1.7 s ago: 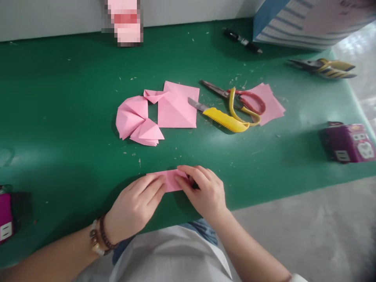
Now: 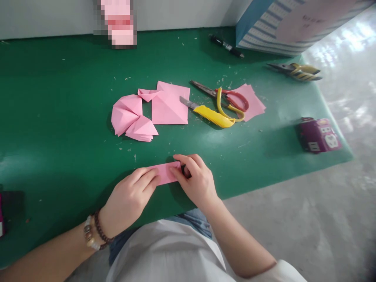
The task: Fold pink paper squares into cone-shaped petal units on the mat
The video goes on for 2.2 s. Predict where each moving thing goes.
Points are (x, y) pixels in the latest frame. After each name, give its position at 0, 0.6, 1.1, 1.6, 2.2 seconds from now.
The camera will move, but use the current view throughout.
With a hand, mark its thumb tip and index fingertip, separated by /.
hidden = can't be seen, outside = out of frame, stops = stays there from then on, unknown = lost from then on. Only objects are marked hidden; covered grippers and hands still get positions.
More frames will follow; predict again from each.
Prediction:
right hand: (177, 165)/(174, 157) (162, 223)/(160, 212) (169, 216)/(170, 203) (196, 195)/(200, 193) (165, 182)/(165, 188)

